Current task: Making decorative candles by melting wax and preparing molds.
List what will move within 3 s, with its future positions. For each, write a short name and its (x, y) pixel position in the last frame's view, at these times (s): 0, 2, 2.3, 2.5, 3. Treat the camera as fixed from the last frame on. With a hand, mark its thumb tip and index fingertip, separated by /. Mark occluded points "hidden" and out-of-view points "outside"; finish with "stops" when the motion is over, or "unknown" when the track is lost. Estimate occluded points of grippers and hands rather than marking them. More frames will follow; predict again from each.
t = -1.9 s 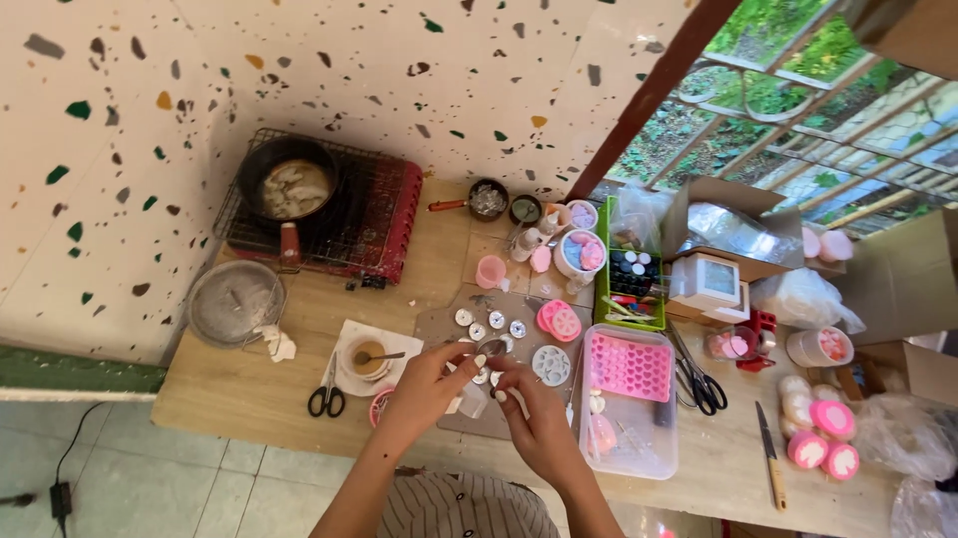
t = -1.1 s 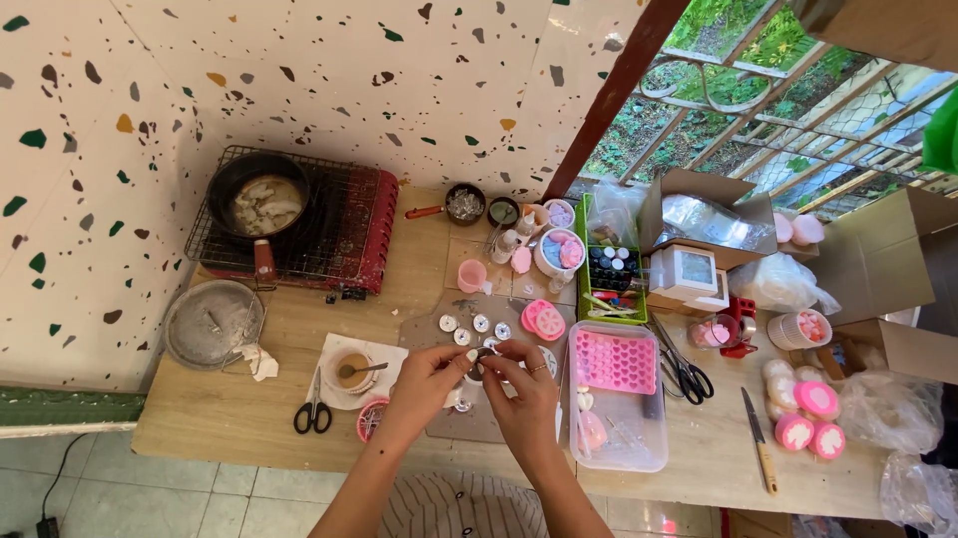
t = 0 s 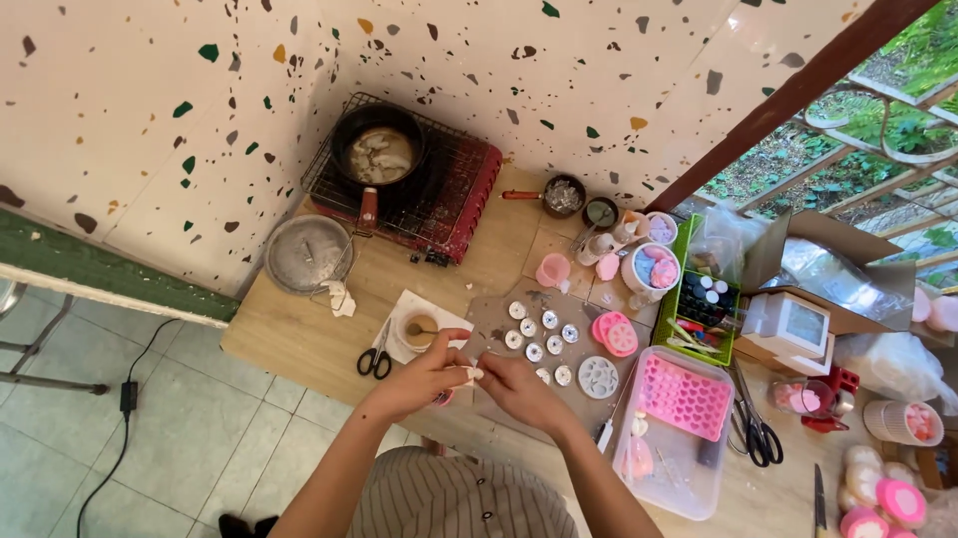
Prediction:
pink bowl of wick tabs: (443, 395) hidden hidden hidden (745, 248)
left hand: (468, 373)/(473, 342) (662, 255)/(677, 219) (652, 251)/(670, 216) (645, 245)/(665, 215) (781, 533)/(790, 517)

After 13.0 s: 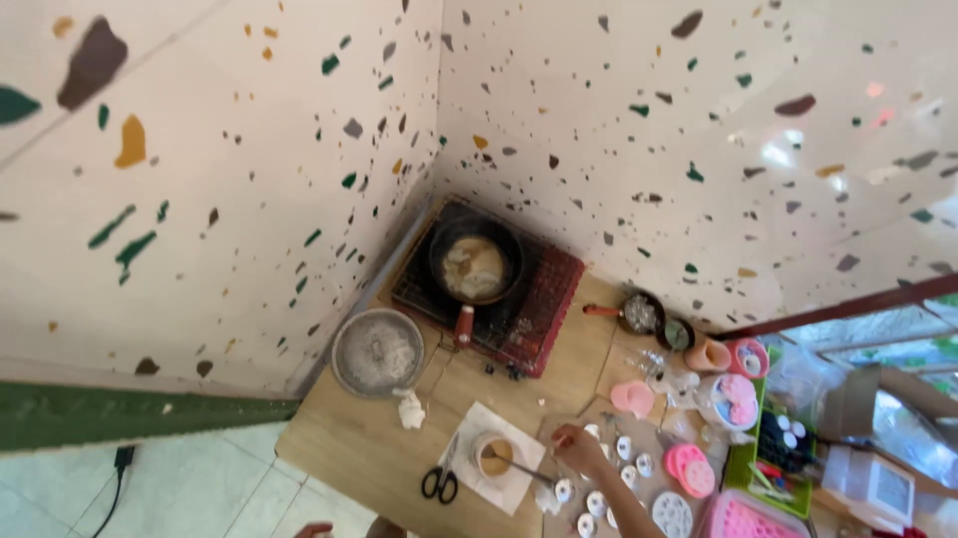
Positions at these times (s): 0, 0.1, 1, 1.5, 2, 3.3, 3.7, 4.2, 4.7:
metal spoon: (516, 465) (513, 458) (535, 424) (465, 282) (500, 234) (482, 260) (491, 252) (465, 258) (493, 254)
right hand: (550, 451)/(549, 437) (544, 492)/(542, 455) (588, 430)/(577, 430) (487, 297)/(483, 286) (509, 258)/(506, 246) (491, 286)/(491, 272) (506, 279)/(508, 265) (482, 277)/(483, 268) (505, 280)/(504, 266)

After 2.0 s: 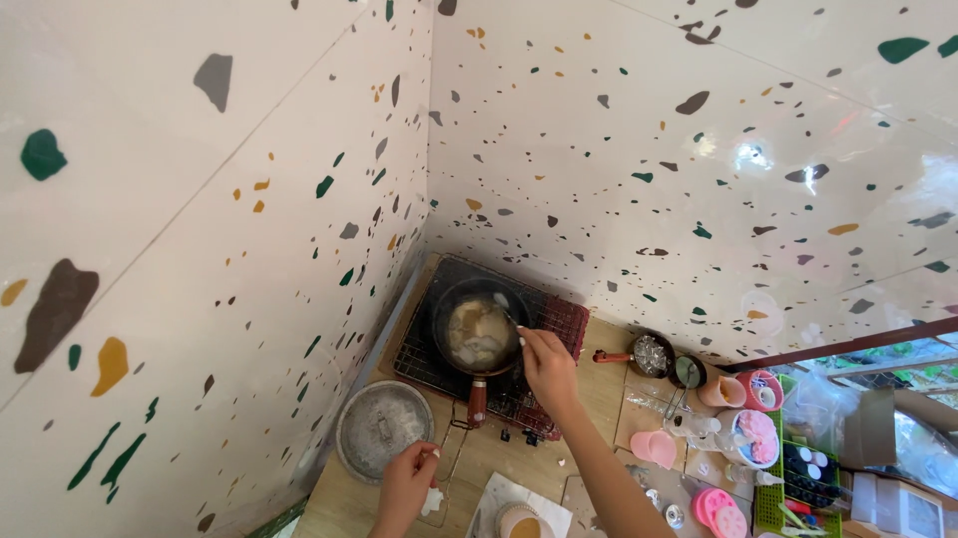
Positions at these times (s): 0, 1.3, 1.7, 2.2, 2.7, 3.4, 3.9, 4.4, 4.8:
metal spoon: (510, 317) (494, 345) (502, 335) (477, 343) (504, 336) (486, 341) (505, 365) (522, 372) (569, 460)
left hand: (436, 453)/(439, 454) (428, 468)/(433, 467) (425, 472)/(432, 469) (427, 479)/(433, 475) (443, 496)/(446, 492) (444, 511)/(447, 502) outside/(446, 537) outside outside
right hand: (524, 344)/(519, 331) (509, 375)/(507, 359) (523, 364)/(523, 349) (498, 366)/(497, 354) (522, 366)/(519, 350) (511, 372)/(512, 356) (524, 408)/(521, 389) (546, 421)/(539, 401) (634, 487)/(616, 481)

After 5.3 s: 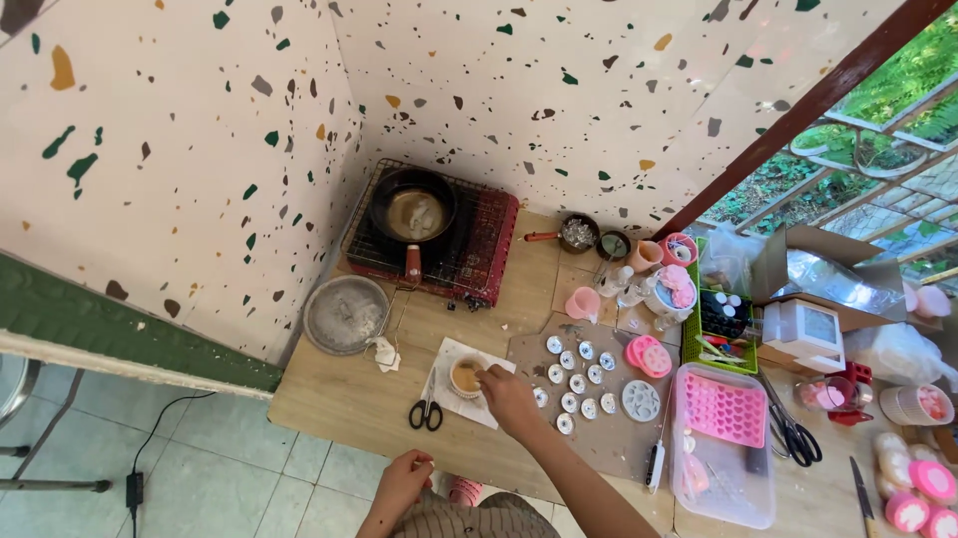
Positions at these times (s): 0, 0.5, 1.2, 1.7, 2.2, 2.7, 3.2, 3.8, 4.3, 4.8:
left hand: (430, 463)/(431, 461) (437, 432)/(435, 419) (466, 400)/(464, 365) (467, 404)/(454, 353) (471, 396)/(447, 345) (464, 390)/(442, 337) (449, 382)/(437, 361) (680, 370)/(700, 382) (750, 480)/(757, 442) (656, 414)/(660, 399)
right hand: (482, 383)/(480, 373) (478, 369)/(477, 368) (488, 386)/(486, 378) (484, 380)/(484, 376) (498, 387)/(506, 374) (614, 484)/(624, 488) (634, 500)/(637, 497) (711, 437)/(708, 404) unknown

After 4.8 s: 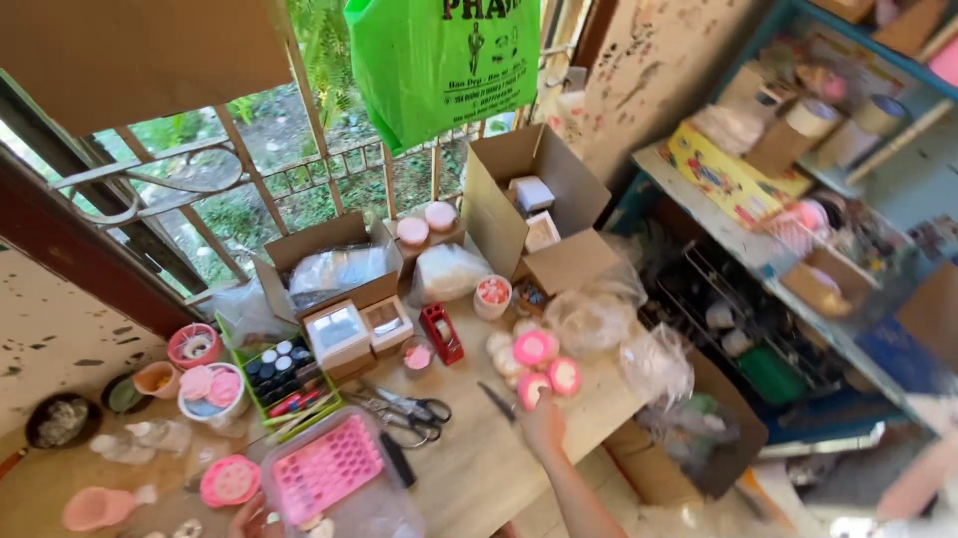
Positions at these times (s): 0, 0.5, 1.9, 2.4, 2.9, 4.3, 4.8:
round pink mold with white wax: (534, 390) (500, 386) (496, 401) (559, 425) hidden (556, 422) (556, 422)
round pink mold with white wax: (563, 377) (563, 377) (563, 377) (563, 377) (524, 374) (587, 398) (590, 386)
wide pink silicone mold: (534, 348) (534, 348) (534, 348) (534, 348) (534, 348) (534, 348) (513, 340)
left hand: (300, 517)/(292, 501) (481, 424)/(460, 412) (494, 391)/(493, 391) (401, 433)/(398, 427) (467, 419)/(466, 411) (378, 453)/(382, 445) (383, 454)/(392, 445)
right hand: (511, 412)/(540, 387) (493, 412)/(512, 363) (512, 390)/(508, 395) (564, 415)/(576, 403) (507, 396)/(533, 352) (572, 412)/(589, 384) (516, 362)/(515, 324)

